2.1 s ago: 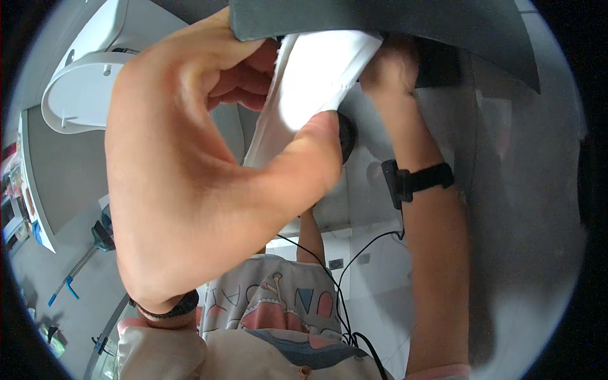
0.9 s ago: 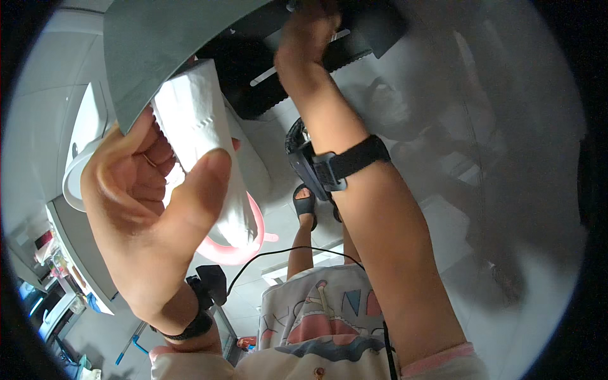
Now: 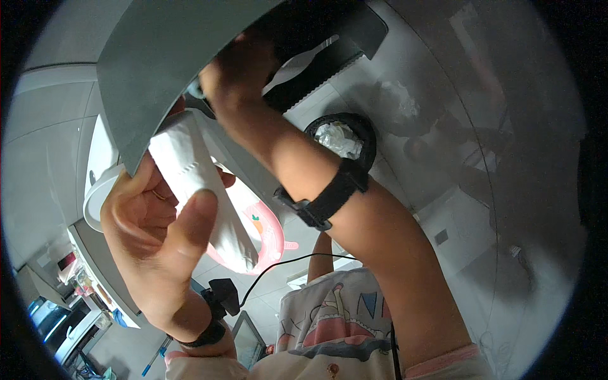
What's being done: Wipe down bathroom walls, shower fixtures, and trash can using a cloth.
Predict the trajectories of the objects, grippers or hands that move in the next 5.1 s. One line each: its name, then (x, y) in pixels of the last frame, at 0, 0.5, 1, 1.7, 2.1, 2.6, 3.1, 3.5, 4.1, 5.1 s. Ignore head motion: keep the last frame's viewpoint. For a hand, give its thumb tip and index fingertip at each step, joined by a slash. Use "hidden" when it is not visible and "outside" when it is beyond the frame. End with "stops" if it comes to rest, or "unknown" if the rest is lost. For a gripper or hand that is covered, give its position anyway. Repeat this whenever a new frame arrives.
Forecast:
white toilet paper roll: (198, 182) (196, 184) (198, 179) (200, 188) (219, 202) (238, 201) (219, 197) (219, 198) (216, 189) (218, 187)
teal cleaning cloth: (196, 88) (232, 43) (274, 36) hidden hidden (330, 69) (323, 111) (299, 92) (294, 89) (298, 94)
dark gray paper dispenser lid: (166, 57) (157, 66) (162, 52) (177, 57) (193, 67) (215, 62) (201, 67) (187, 72) (175, 73) (174, 78)
left hand: (208, 200)/(186, 136) (210, 194)/(193, 133) (207, 193)/(183, 130) (215, 206)/(186, 147) (231, 226)/(199, 145) (249, 222)/(218, 148) (219, 208)/(183, 131) (224, 205)/(169, 125) stops
right hand: (220, 35)/(222, 40) outside (289, 38)/(294, 31) (241, 53)/(241, 38) (303, 50)/(300, 41) (345, 83)/(339, 69) (327, 85)/(313, 96) (290, 64)/(288, 62) (282, 66)/(288, 55) (296, 64)/(293, 58)

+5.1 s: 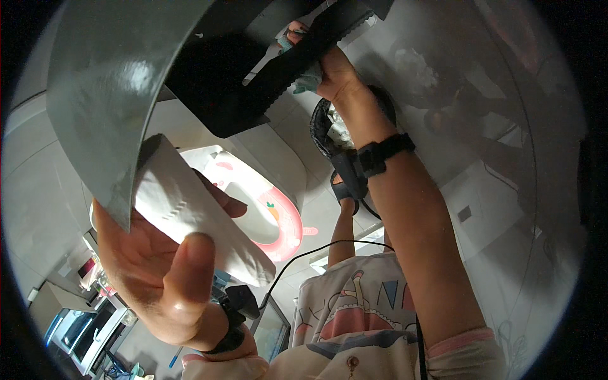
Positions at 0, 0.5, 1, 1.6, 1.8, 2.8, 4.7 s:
white toilet paper roll: (197, 211) (98, 322) (255, 227) (318, 163) (334, 155) (372, 125) (392, 125)
teal cleaning cloth: (302, 68) (351, 140) (396, 171) (423, 142) (429, 132) (514, 117) (545, 135)
dark gray paper dispenser lid: (114, 81) (271, 48) (329, 32) outside outside outside (159, 53)
left hand: (200, 243)/(133, 133) (279, 254)/(208, 154) (331, 210)/(297, 175) (359, 179)/(322, 125) (366, 175)/(317, 118) (401, 137)/(369, 104) (377, 150)/(360, 132)
right hand: (295, 34)/(291, 28) (352, 110)/(341, 96) (397, 138)/(389, 127) (434, 75)/(401, 87) (438, 60)/(403, 79) unknown

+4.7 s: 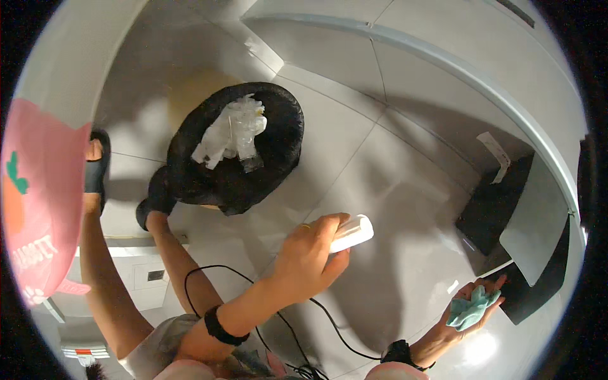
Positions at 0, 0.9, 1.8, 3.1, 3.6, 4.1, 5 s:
white toilet paper roll: (350, 233) (463, 213) (541, 282) (534, 242) stops
teal cleaning cloth: (471, 308) (462, 307) (390, 275) (513, 260) hidden hidden hidden
dark gray paper dispenser lid: (537, 242) (520, 236) (505, 233) stops
left hand: (346, 252)/(343, 218) (439, 229)/(461, 208) (530, 287)/(542, 272) unknown
right hand: (501, 297)/(503, 272) (485, 285)/(480, 291) (413, 250)/(409, 244) (509, 265)/(512, 253) unknown

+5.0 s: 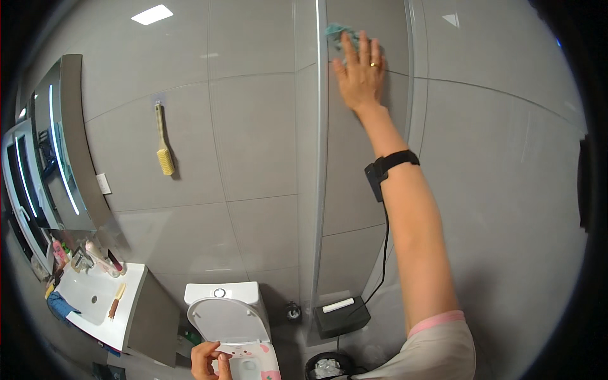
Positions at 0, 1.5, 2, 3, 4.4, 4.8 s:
teal cleaning cloth: (342, 38) (416, 172) (447, 117) (344, 145) (316, 292) (244, 314)
left hand: (221, 355)/(216, 345) (258, 350)/(257, 342) (268, 358)/(269, 351) outside/(216, 377) outside unknown
right hand: (335, 61)/(348, 37) (410, 189)/(412, 159) (448, 131)/(441, 108) (328, 167)/(347, 148) (322, 287)/(319, 278) (245, 310)/(241, 304)

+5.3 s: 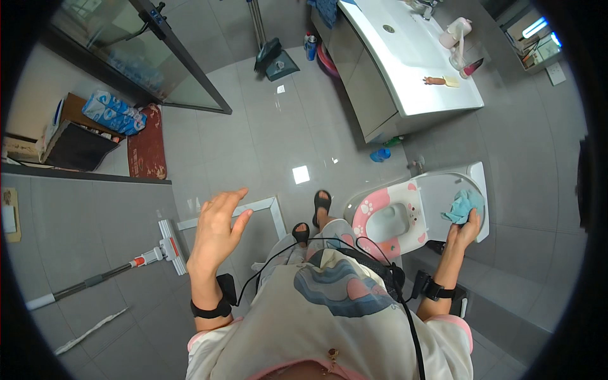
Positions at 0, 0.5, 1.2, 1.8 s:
teal cleaning cloth: (465, 207) (451, 139) (460, 133) (496, 162)
left hand: (247, 212)/(243, 191) (287, 113)/(286, 94) (308, 44)/(315, 34) (342, 51)/(349, 43)
right hand: (474, 207)/(472, 201) (461, 140)/(460, 135) (468, 135)/(470, 132) (503, 170)/(505, 166)

